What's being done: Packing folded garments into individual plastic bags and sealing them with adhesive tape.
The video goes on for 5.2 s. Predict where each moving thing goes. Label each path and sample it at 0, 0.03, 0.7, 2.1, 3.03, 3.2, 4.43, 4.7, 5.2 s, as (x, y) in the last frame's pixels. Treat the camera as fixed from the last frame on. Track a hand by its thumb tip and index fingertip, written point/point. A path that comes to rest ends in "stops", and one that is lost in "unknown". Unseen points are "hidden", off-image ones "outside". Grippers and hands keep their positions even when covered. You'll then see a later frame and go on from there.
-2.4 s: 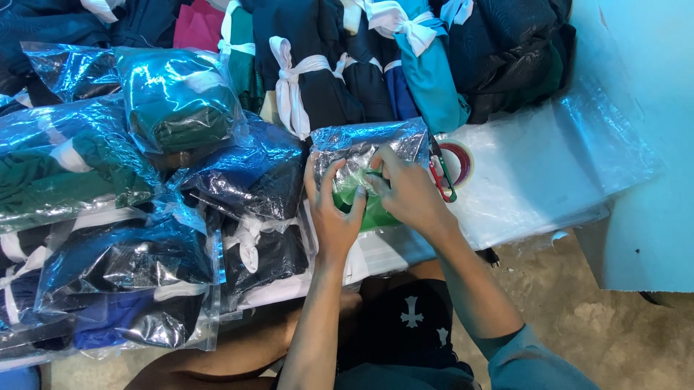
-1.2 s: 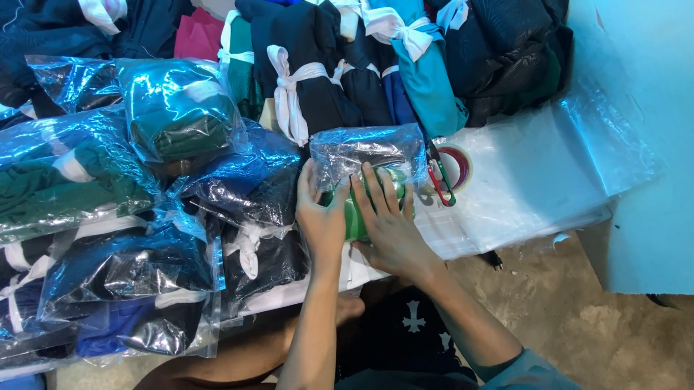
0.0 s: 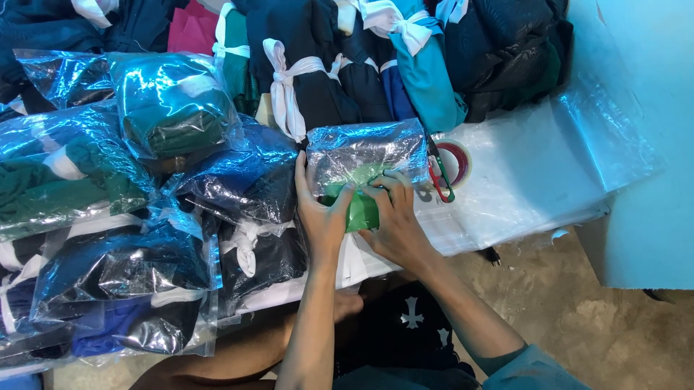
bagged green and black garments: (364, 177) (365, 176) (362, 177) (361, 177) (362, 179) (362, 179) (363, 179) (364, 181) (373, 161)
left hand: (353, 184)/(301, 150) (350, 182)/(302, 151) (348, 185)/(345, 170) (356, 177)/(344, 167) (339, 181)/(344, 171) (337, 187)/(344, 174) (340, 189)/(286, 162) (350, 179)/(312, 155) (319, 159)/(319, 139)
right hand: (360, 230)/(361, 188) (360, 230)/(362, 190) (360, 228)/(361, 199) (357, 221)/(361, 193) (355, 222)/(356, 197) (353, 223)/(358, 193) (363, 199)/(361, 159) (356, 249)/(354, 170) (366, 213)/(390, 146)

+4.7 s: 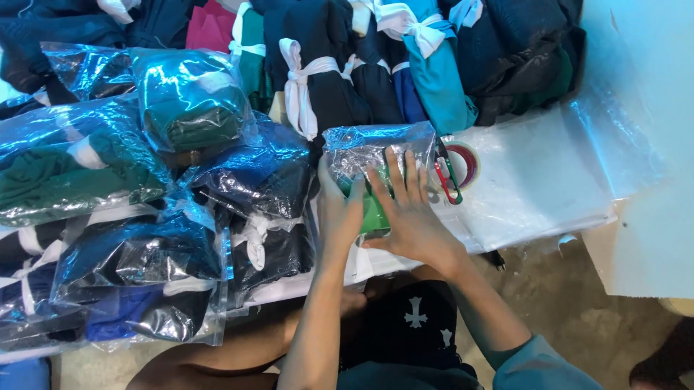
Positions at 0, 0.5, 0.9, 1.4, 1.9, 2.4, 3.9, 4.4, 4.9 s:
bagged green and black garments: (375, 179) (386, 158) (425, 154) (402, 168) (390, 167) (382, 172) (187, 140) outside outside
left hand: (362, 175)/(325, 152) (335, 154)/(334, 136) (360, 170)/(358, 149) (393, 188)/(349, 148) (389, 175)/(336, 152) (377, 176)/(342, 157) (31, 185)/(41, 165) outside outside
right hand: (366, 245)/(367, 167) (377, 208)/(403, 144) (477, 183)/(457, 163) (453, 158)/(428, 151) (401, 178)/(418, 150) (385, 171)/(401, 152) (219, 120)/(228, 94) (4, 158)/(8, 120) outside

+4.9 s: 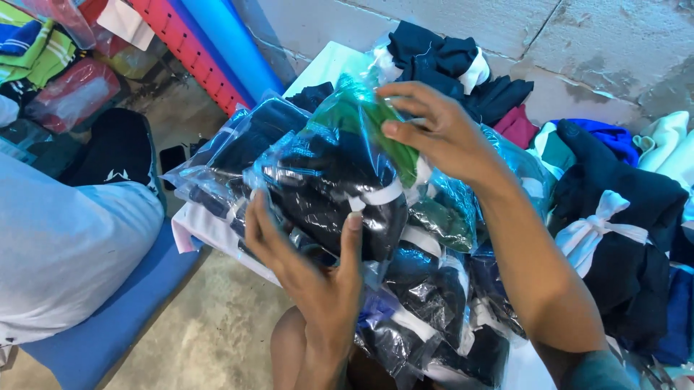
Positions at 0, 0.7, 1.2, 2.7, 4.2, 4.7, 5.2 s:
bagged green and black garments: (336, 168) (321, 172) (331, 170) (434, 202) stops
empty clear plastic bag: hidden hidden hidden hidden outside outside (684, 360)
left hand: (356, 217)/(263, 194) (389, 138)/(374, 104) (394, 155)/(376, 107) (621, 374)/(621, 365) outside outside (621, 334)/(591, 275)
right hand: (386, 131)/(379, 95) (396, 131)/(376, 104) (401, 126)/(392, 110) (632, 376)/(619, 369) outside outside (665, 363)/(662, 341)

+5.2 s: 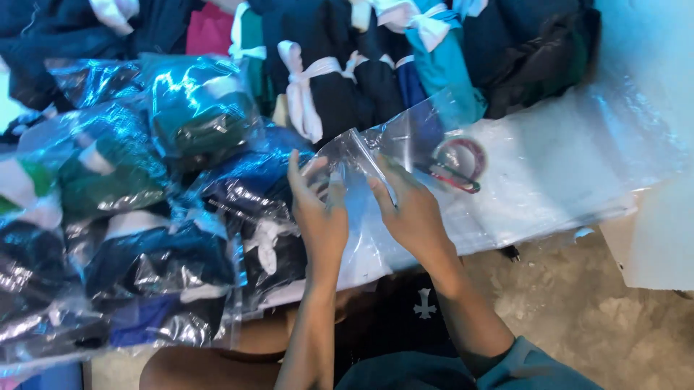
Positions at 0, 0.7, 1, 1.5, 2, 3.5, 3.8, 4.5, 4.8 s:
empty clear plastic bag: (385, 163) (367, 163) (368, 176) (376, 172) (363, 156) (298, 131) (294, 120) stops
left hand: (336, 181)/(293, 150) (350, 186)/(321, 170) (354, 182)/(316, 173) (332, 198)/(343, 200) (350, 207)/(333, 185) (358, 201)/(355, 190) (356, 194)/(345, 184) (371, 202)/(380, 232) (406, 231)/(405, 239)
right hand: (372, 177)/(375, 157) (359, 185)/(349, 169) (354, 204)/(352, 178) (377, 180)/(366, 186) (342, 208)/(329, 202) (362, 168)/(366, 128) (365, 174)/(358, 168) (374, 155)/(375, 182) (374, 155)/(378, 181)

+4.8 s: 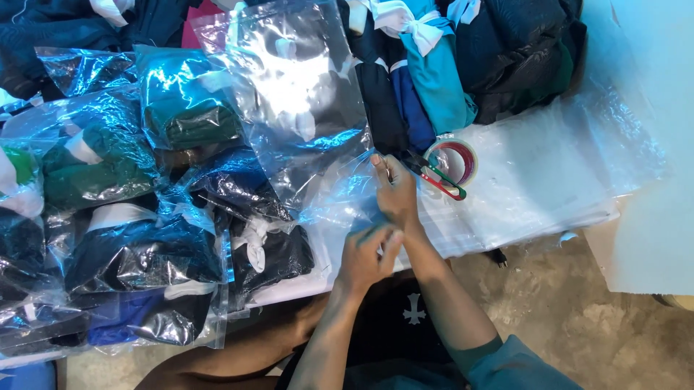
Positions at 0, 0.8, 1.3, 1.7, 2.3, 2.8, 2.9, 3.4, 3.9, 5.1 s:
empty clear plastic bag: (295, 114) (306, 109) (320, 110) (294, 111) (194, 147) (209, 148) (210, 148) (216, 148) (229, 140) (244, 145)
left hand: (404, 232)/(403, 240) (346, 216)/(330, 192) (361, 206)/(352, 178) (362, 210)/(329, 181) (348, 210)/(339, 177) (357, 213)/(345, 170) (358, 213)/(348, 169) (372, 215)/(355, 182) (364, 212)/(364, 182) (372, 211)/(337, 176)
right hand: (374, 157)/(377, 182) (379, 160)/(381, 201) (371, 165)/(374, 202) (350, 191)/(369, 149) (354, 177)/(347, 160) (359, 175)/(349, 164) (357, 179)/(344, 168) (360, 182)/(345, 157) (376, 178)/(359, 174) (392, 174)/(369, 168)

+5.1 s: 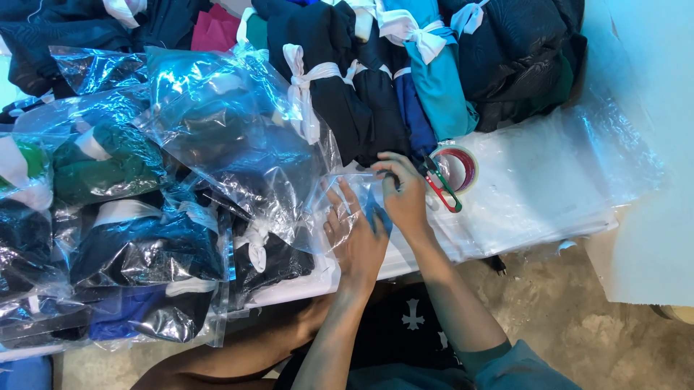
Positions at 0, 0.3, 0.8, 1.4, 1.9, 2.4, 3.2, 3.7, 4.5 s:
empty clear plastic bag: (247, 146) (246, 149) (238, 144) (238, 147) (227, 151) (225, 151) (225, 143) (227, 146) (213, 145)
black garment bundle with white tie: (322, 78) (322, 78) (322, 78) (321, 82) (331, 127) (332, 137) (370, 168) (372, 167) (349, 177)
left hand: (373, 213)/(339, 178) (370, 216)/(338, 179) (371, 216)/(332, 179) (368, 216)/(333, 189) (369, 220)/(318, 197) (370, 224)/(321, 196) (377, 225)/(320, 198) (377, 219)/(334, 193) (377, 217)/(350, 190)
right hand: (394, 176)/(371, 170) (383, 166)/(384, 124) (370, 157)/(369, 140) (340, 144)/(353, 137) (373, 172)/(375, 140) (340, 168)/(360, 154) (382, 182)/(393, 148) (373, 188)/(402, 137) (357, 198)/(385, 133)

